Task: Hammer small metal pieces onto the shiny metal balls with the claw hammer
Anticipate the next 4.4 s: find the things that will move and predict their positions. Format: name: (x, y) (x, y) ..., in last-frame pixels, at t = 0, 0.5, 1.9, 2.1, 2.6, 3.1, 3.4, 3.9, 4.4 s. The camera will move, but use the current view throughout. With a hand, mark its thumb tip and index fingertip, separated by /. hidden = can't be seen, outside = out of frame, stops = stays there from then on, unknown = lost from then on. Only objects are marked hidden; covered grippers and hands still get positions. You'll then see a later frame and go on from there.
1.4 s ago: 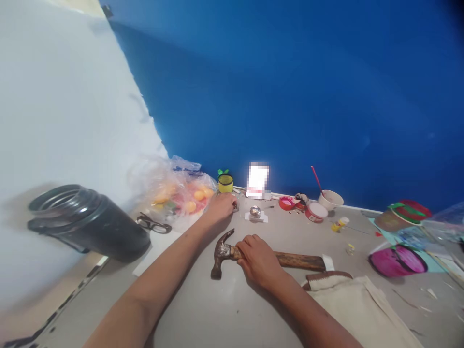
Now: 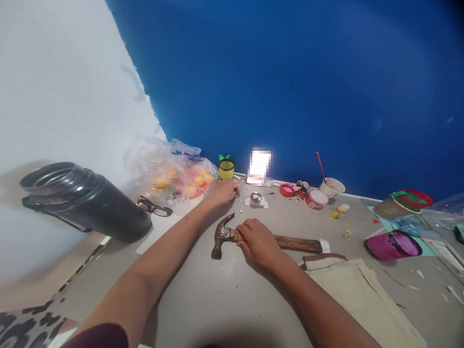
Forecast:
yellow ball with shiny metal studs: hidden hidden hidden hidden hidden hidden hidden (233, 209) (237, 221)
left hand: (233, 193)/(235, 196) (233, 193)/(235, 194) (245, 211)/(245, 213) (238, 211)/(239, 215) (240, 209)/(239, 213) unknown
right hand: (240, 242)/(240, 237) (240, 241)/(239, 236) (255, 217)/(253, 215) (256, 216)/(257, 217) (254, 216)/(255, 217) (251, 218)/(254, 217) (250, 219)/(253, 218) (256, 217)/(255, 215) (251, 225)/(249, 223)

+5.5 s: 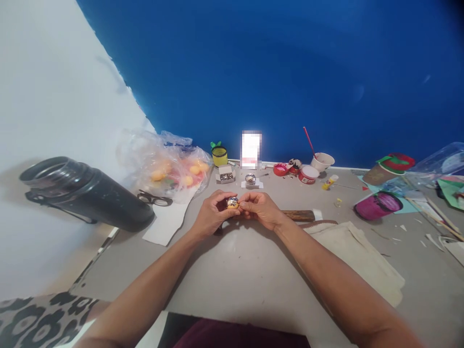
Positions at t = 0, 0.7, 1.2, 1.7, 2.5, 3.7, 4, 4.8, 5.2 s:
claw hammer with wooden handle: (264, 216) (264, 216) (264, 216) (263, 215) (268, 202) (257, 215) stops
yellow ball with shiny metal studs: (232, 203) (232, 203) (234, 201) (207, 192) (214, 207) hidden hidden hidden hidden
left hand: (239, 210)/(237, 197) (241, 207)/(237, 199) (241, 205)/(236, 195) (215, 197)/(212, 184) (221, 211)/(222, 206) (224, 175)/(226, 178) (225, 176)/(225, 179) (226, 172)/(226, 176) (230, 177)/(229, 177)
right hand: (238, 204)/(241, 205) (236, 203)/(240, 204) (241, 198)/(242, 201) (238, 216)/(240, 211) (243, 196)/(241, 193) (233, 220)/(232, 216) (232, 221)/(232, 217) (232, 221)/(231, 216) (235, 224)/(234, 218)

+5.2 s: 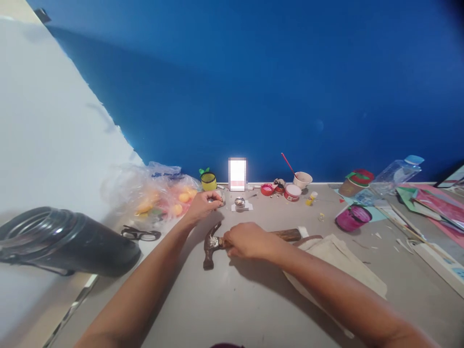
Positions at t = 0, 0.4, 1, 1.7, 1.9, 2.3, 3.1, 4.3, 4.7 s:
yellow ball with shiny metal studs: hidden (214, 223) (213, 224) (218, 222) (221, 221) (225, 223) stops
small metal tack: hidden (247, 209) (240, 202) (235, 213) (232, 219) hidden hidden hidden hidden
left hand: (221, 204)/(220, 204) (225, 218)/(221, 215) (224, 218)/(220, 216) (220, 224)/(224, 214) (228, 227)/(225, 214) (230, 228)/(227, 215) stops
right hand: (230, 254)/(228, 247) (249, 209)/(246, 212) (238, 199)/(238, 204) (235, 216)/(237, 215) (233, 219)/(235, 219) (232, 222)/(233, 222) stops

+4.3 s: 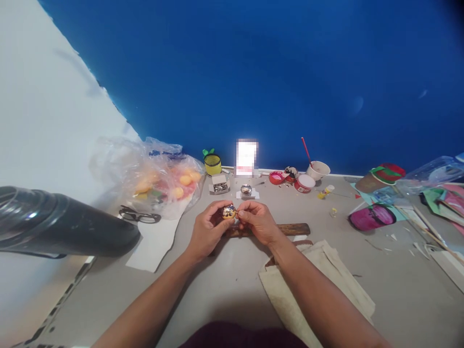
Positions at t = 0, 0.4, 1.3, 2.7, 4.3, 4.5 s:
claw hammer with wooden handle: (257, 230) (257, 230) (257, 230) (257, 230) (265, 213) (266, 220)
yellow ball with shiny metal studs: (229, 213) (229, 214) (224, 209) (225, 211) (209, 205) hidden
left hand: (233, 218)/(232, 205) (232, 219)/(232, 206) (232, 217)/(228, 204) (231, 215)/(228, 201) (217, 213)/(218, 199) unknown
right hand: (237, 213)/(239, 213) (236, 215)/(238, 215) (239, 211)/(241, 212) (235, 214)/(239, 216) (243, 206)/(241, 199) (242, 212)/(241, 203)

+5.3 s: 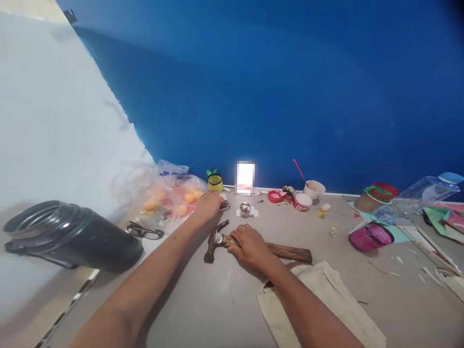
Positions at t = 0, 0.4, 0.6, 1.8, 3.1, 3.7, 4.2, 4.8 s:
claw hammer with wooden handle: (255, 247) (255, 247) (255, 247) (255, 247) (255, 247) (255, 247) (255, 247) (248, 234)
yellow ball with shiny metal studs: hidden hidden hidden hidden (225, 233) (226, 235) (221, 229) (194, 239)
left hand: (220, 204)/(220, 210) (221, 203)/(220, 210) (221, 202)/(221, 207) (230, 226)/(232, 231) (230, 238)/(232, 224) (231, 239)/(232, 226) (230, 237)/(228, 220) (201, 246)/(203, 233)
right hand: (230, 248)/(233, 244) (229, 248)/(233, 244) (230, 248)/(233, 244) (233, 227)/(234, 227) (229, 234)/(233, 239) (228, 235)/(234, 239) (233, 233)/(238, 236) (236, 231)/(233, 225)

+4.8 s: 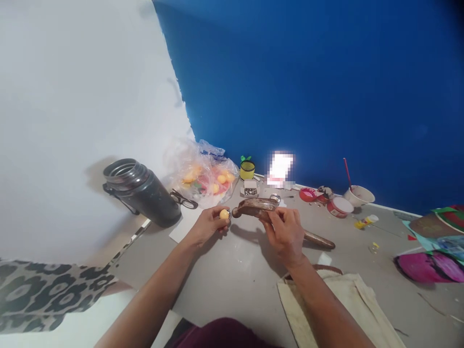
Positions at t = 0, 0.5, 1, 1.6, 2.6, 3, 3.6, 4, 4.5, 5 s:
claw hammer with wooden handle: (281, 222) (283, 224) (288, 225) (278, 237) stops
yellow ball with shiny metal studs: (225, 215) (230, 223) (224, 210) (230, 205) hidden hidden hidden hidden hidden (249, 225)
left hand: (231, 223)/(233, 212) (239, 228)/(238, 224) (229, 216)/(231, 204) (227, 201)/(235, 200) (252, 190)/(252, 193) (252, 192)/(253, 195) (249, 188)/(251, 191) (256, 192)/(255, 195) (262, 214)/(256, 220) (260, 208)/(262, 219)
right hand: (265, 218)/(263, 212) (265, 216)/(262, 212) (266, 216)/(265, 207) (252, 230)/(253, 227) (252, 231)/(253, 226) (252, 231)/(253, 225) (252, 231)/(253, 226) (252, 229)/(253, 223) (257, 219)/(258, 218) (263, 216)/(261, 216)

